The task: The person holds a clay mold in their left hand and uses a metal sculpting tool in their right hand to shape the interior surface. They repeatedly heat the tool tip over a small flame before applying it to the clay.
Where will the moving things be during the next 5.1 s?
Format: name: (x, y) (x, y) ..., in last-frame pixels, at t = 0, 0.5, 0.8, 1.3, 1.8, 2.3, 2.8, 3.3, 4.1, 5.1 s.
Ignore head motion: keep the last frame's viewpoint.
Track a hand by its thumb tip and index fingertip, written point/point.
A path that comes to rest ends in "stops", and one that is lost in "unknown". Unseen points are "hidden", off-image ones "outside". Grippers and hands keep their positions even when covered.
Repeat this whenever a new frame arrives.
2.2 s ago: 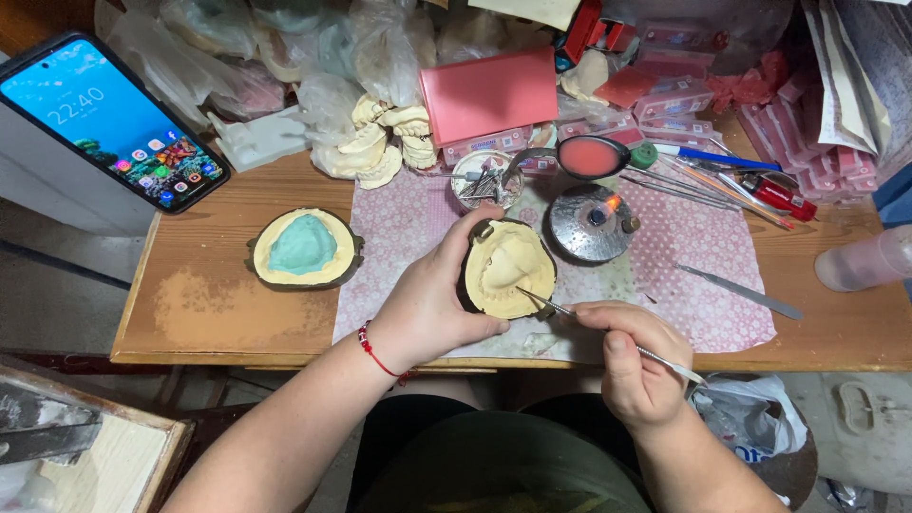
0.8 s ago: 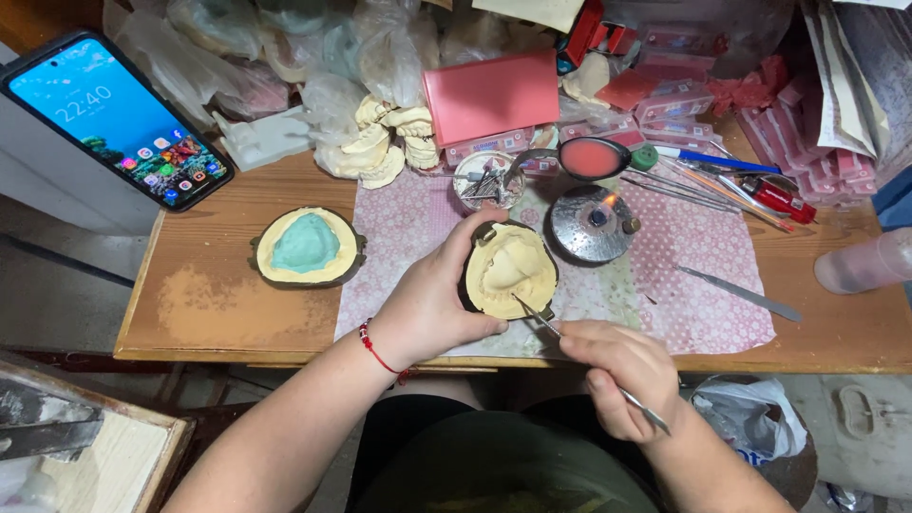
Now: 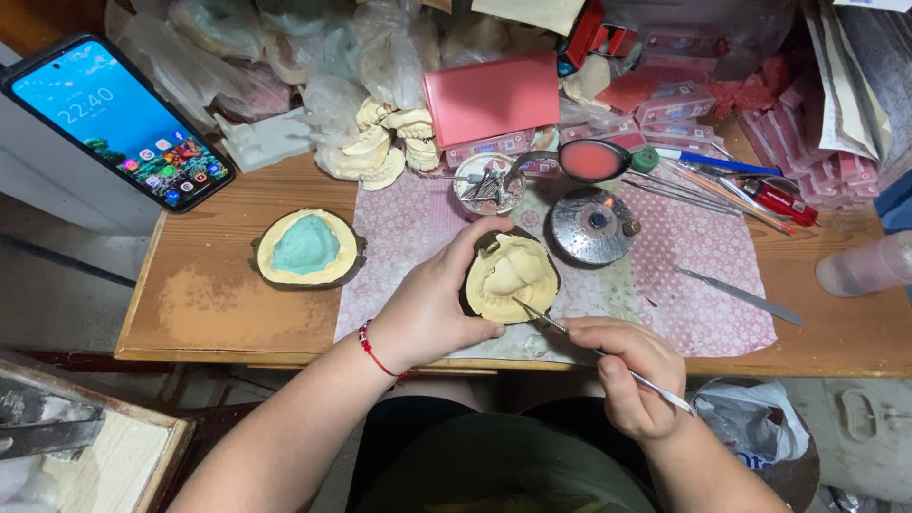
double-ended metal sculpting tool: (603, 355) (589, 369) (589, 371) (607, 366) (644, 348) (738, 334) (717, 249) (706, 248) stops
left hand: (497, 335)/(509, 230) (495, 334)/(509, 230) (495, 335)/(508, 229) (492, 333)/(504, 225) (491, 328)/(497, 212) (494, 331)/(497, 215) (506, 334)/(502, 208) (502, 335)/(502, 217) (504, 332)/(503, 214) (503, 329)/(504, 209)
right hand: (608, 361)/(575, 338) (596, 382)/(564, 354) (597, 385)/(563, 356) (605, 364)/(582, 354) (632, 341)/(601, 341) (730, 305)/(669, 314) (742, 241)/(709, 238) (739, 243)/(706, 240) (745, 246)/(708, 240) (747, 249)/(707, 242)

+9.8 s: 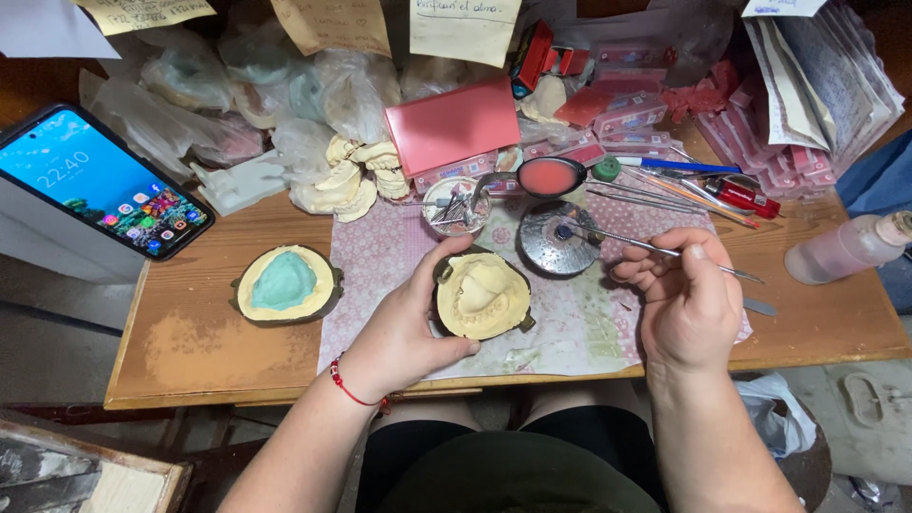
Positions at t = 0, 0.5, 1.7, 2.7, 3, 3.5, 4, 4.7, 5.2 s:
double-ended metal sculpting tool: (668, 252) (668, 252) (668, 253) (668, 252) (668, 252) (665, 252) (581, 348) (577, 349) (546, 345)
right hand: (696, 250)/(665, 245) (695, 249)/(665, 244) (697, 249)/(666, 244) (696, 248)/(666, 243) (696, 250)/(666, 245) (709, 247)/(663, 246) (597, 350)/(570, 342) (586, 352)/(565, 349) (528, 343)/(528, 341)

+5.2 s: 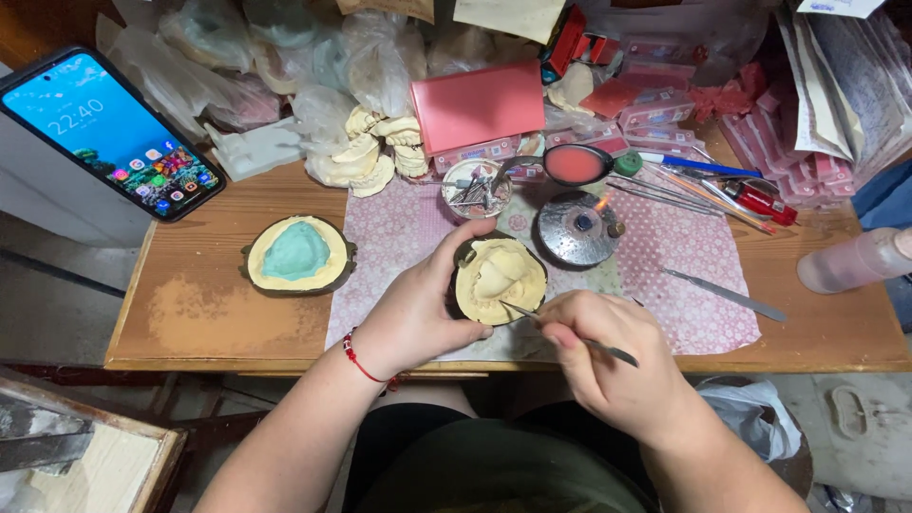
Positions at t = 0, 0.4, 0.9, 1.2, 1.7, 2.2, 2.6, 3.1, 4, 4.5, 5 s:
double-ended metal sculpting tool: (570, 333) (562, 324) (574, 331) (585, 324) (578, 362) (592, 338) (591, 334) (593, 309) (604, 374) (676, 243) (678, 250)
right hand: (554, 330)/(550, 329) (540, 312)/(534, 320) (565, 330)/(537, 324) (572, 320)/(544, 312) (572, 370)/(546, 342) (594, 337)/(566, 326) (593, 333)/(567, 325) (571, 302)/(553, 303) (607, 378)/(574, 361) (700, 232)/(675, 238) (716, 245)/(677, 241)

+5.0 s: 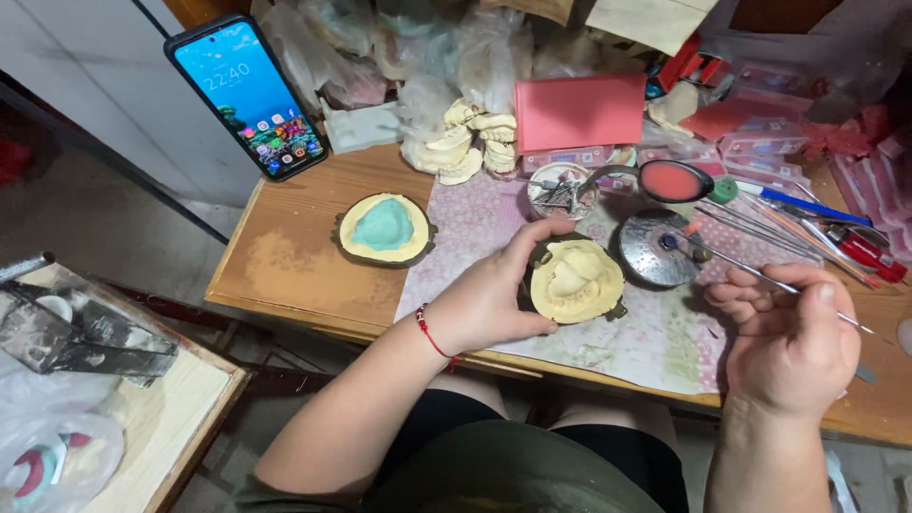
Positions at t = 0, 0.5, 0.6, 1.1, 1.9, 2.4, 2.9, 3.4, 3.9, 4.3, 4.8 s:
double-ended metal sculpting tool: (774, 282) (787, 290) stops

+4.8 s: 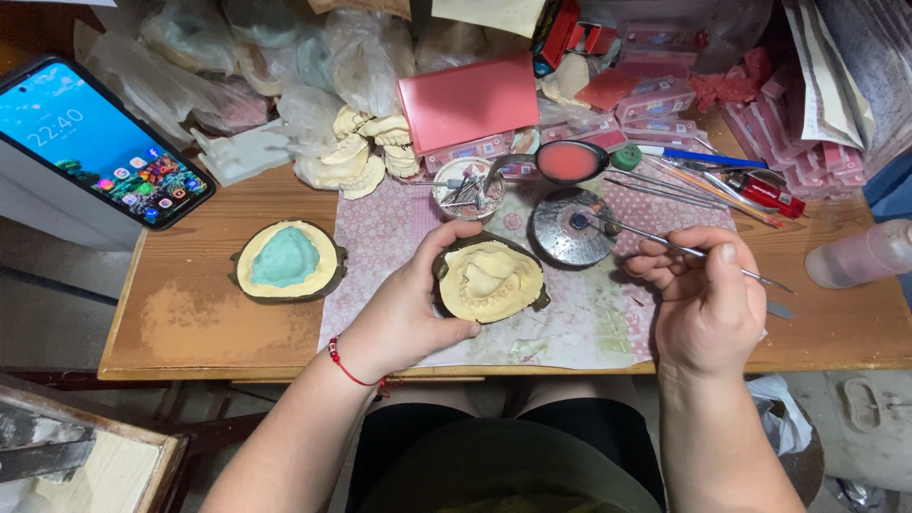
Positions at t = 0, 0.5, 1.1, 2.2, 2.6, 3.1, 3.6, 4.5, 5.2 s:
double-ended metal sculpting tool: (690, 251) (692, 251) (691, 251) (690, 251) (689, 251) (689, 251) (675, 273) (585, 342) (533, 326)
right hand: (724, 244)/(678, 240) (723, 246)/(679, 241) (724, 245)/(680, 240) (721, 244)/(679, 241) (722, 245)/(677, 241) (721, 246)/(677, 241) (728, 284)/(678, 269) (598, 346)/(571, 337) (512, 320)/(541, 334)

